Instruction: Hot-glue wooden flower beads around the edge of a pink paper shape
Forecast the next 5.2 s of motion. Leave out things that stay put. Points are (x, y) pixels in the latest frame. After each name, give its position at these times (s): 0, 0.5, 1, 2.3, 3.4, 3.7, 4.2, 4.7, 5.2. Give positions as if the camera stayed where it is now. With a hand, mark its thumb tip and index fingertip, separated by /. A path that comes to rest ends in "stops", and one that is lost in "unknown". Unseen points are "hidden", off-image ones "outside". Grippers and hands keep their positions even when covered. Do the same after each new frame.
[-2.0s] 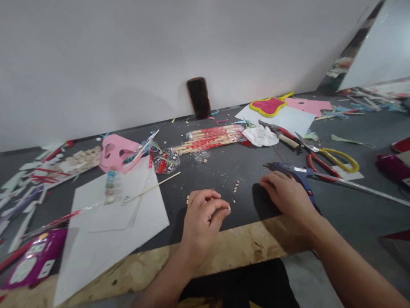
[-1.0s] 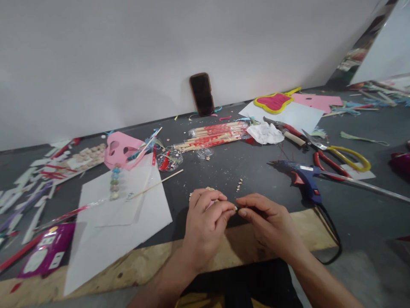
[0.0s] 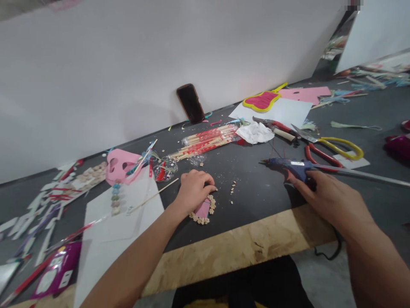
blue hot glue gun: (296, 169) (296, 170) (302, 167) (285, 191) (275, 190) stops
left hand: (214, 186)/(214, 187) (202, 184)/(213, 189) (218, 177)/(218, 182) (230, 178)/(231, 182) (230, 180)/(230, 179) stops
right hand: (293, 178)/(305, 183) (295, 179)/(305, 179) (304, 179)/(308, 175) (281, 204)/(273, 198) (270, 202)/(265, 200) (270, 201)/(264, 200) (271, 201)/(266, 204) (271, 200)/(267, 204) (272, 199)/(269, 202)

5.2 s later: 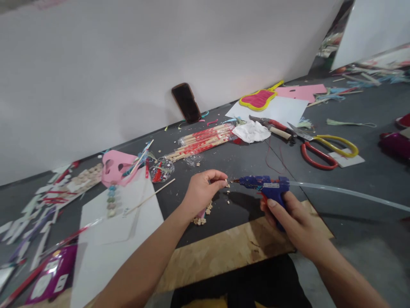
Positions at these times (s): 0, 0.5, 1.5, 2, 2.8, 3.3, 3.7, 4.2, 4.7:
blue hot glue gun: (272, 188) (281, 172) stops
small wooden bead cluster: (229, 181) (219, 183) (214, 189) (221, 191) (222, 192) (222, 192) (223, 192) (225, 195) (226, 196)
left hand: (225, 181)/(226, 179) (217, 185)/(219, 182) (210, 190)/(215, 187) (217, 192)/(221, 188) (218, 194)/(221, 190) (219, 194)/(222, 190) (221, 193)/(223, 188) (224, 195)/(224, 194) (224, 196)/(225, 196)
right hand: (267, 198)/(265, 200) (280, 179)/(294, 188) (226, 183)/(225, 186) (222, 189)/(223, 190) (223, 192)/(224, 193) (223, 192)/(224, 193) (225, 192)/(225, 192) (226, 195)/(224, 195) (227, 196)/(225, 199)

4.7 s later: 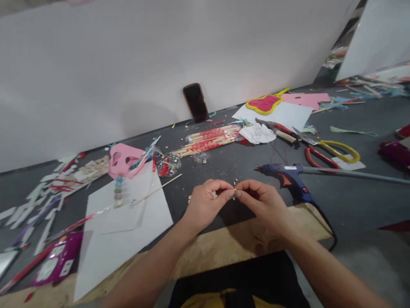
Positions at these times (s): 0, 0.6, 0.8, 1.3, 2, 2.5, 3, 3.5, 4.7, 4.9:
blue hot glue gun: (290, 175) (290, 175) (290, 175) (290, 175) (290, 175) (290, 175) (290, 175) (290, 175) (289, 187) (289, 186)
small wooden bead cluster: (234, 191) (233, 190) (234, 190) (234, 192) (234, 189) (224, 174) stops
left hand: (232, 191)/(233, 191) (230, 190)/(233, 190) (230, 190)/(233, 190) (232, 190)/(233, 192) (218, 184)/(220, 178) (175, 180)/(174, 185) unknown
right hand: (236, 191)/(234, 194) (236, 191)/(234, 193) (235, 190)/(233, 189) (237, 191)/(235, 193) (237, 189)/(236, 190) (227, 172)/(226, 174) (228, 165)/(226, 165) (270, 168)/(265, 164) (296, 193)/(290, 191) (287, 197)/(282, 190)

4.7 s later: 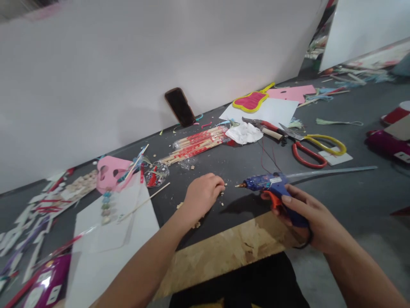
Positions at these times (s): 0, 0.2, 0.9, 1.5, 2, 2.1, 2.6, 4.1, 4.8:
blue hot glue gun: (274, 187) (274, 187) (259, 194) (259, 194) (259, 194) (259, 194) (268, 168) stops
small wooden bead cluster: (212, 177) (212, 177) (212, 177) (212, 177) (212, 177) (212, 177) (212, 177) (214, 187) (217, 197)
tiny wooden bead: (222, 193) (221, 185) (220, 187) (221, 186) (221, 186) (221, 186) (210, 188) (208, 190) (216, 197)
left hand: (222, 185)/(224, 189) (217, 184)/(219, 187) (218, 186)/(219, 186) (218, 186)/(220, 185) (218, 185)/(220, 185) (217, 185)/(219, 185) (208, 187)/(210, 187) (204, 191)/(207, 190) (211, 197)/(216, 195)
right hand: (279, 195)/(276, 191) (271, 199)/(268, 191) (255, 206)/(254, 199) (256, 205)/(255, 199) (255, 205)/(255, 200) (255, 205)/(255, 200) (265, 172)/(279, 182) (219, 187)/(214, 187) (220, 198)/(217, 196)

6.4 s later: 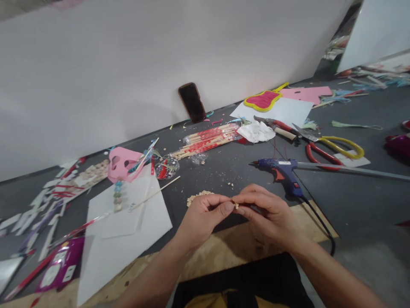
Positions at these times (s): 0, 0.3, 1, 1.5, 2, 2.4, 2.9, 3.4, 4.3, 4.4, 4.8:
blue hot glue gun: (284, 169) (284, 169) (284, 169) (284, 169) (284, 169) (285, 168) (280, 191) (284, 202) (269, 211) (270, 211) (276, 206)
small wooden bead cluster: (236, 205) (236, 206) (246, 171) (243, 181) stops
tiny wooden bead: (232, 200) (232, 200) (232, 200) (232, 200) (233, 201) (231, 199) (228, 198) (222, 195) (224, 199) stops
left hand: (237, 203)/(239, 212) (236, 203)/(239, 214) (222, 197)/(222, 202) (222, 184)/(217, 194) (231, 198)/(232, 198) (231, 195)/(233, 200) (226, 193)/(226, 194) (223, 194)/(221, 196) (224, 196)/(223, 199) stops
right hand: (239, 208)/(231, 202) (237, 211)/(230, 199) (250, 172)/(246, 170) (253, 179)/(247, 172) (291, 187)/(293, 181) (284, 179)/(295, 184) (294, 202)/(289, 191) (280, 207)/(273, 218) (268, 220)/(267, 237) (267, 220)/(268, 240) (277, 212)/(272, 226)

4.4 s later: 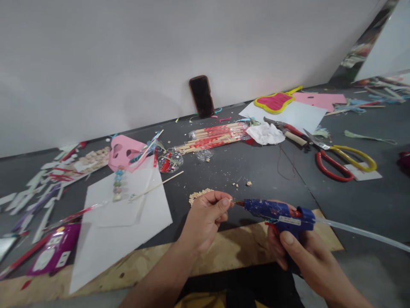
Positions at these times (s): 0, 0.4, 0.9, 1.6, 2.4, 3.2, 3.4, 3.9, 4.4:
blue hot glue gun: (288, 220) (294, 215) (296, 194) (298, 174) stops
small wooden bead cluster: (249, 183) (249, 183) (249, 183) (248, 182) (246, 212) (241, 213) (241, 214) (241, 217) (242, 219)
tiny wooden bead: (232, 201) (231, 201) (227, 199) (229, 203) (238, 212) (239, 213) (239, 214) (240, 217) (241, 219)
left hand: (233, 198)/(230, 201) (231, 197)/(229, 200) (228, 196)/(225, 200) (231, 200)/(228, 204) (240, 209)/(238, 212) (239, 208)/(236, 211) (239, 209)/(237, 211) (240, 213)/(236, 213) (242, 217)/(238, 217)
right hand: (279, 228)/(276, 248) (288, 220)/(280, 234) unknown

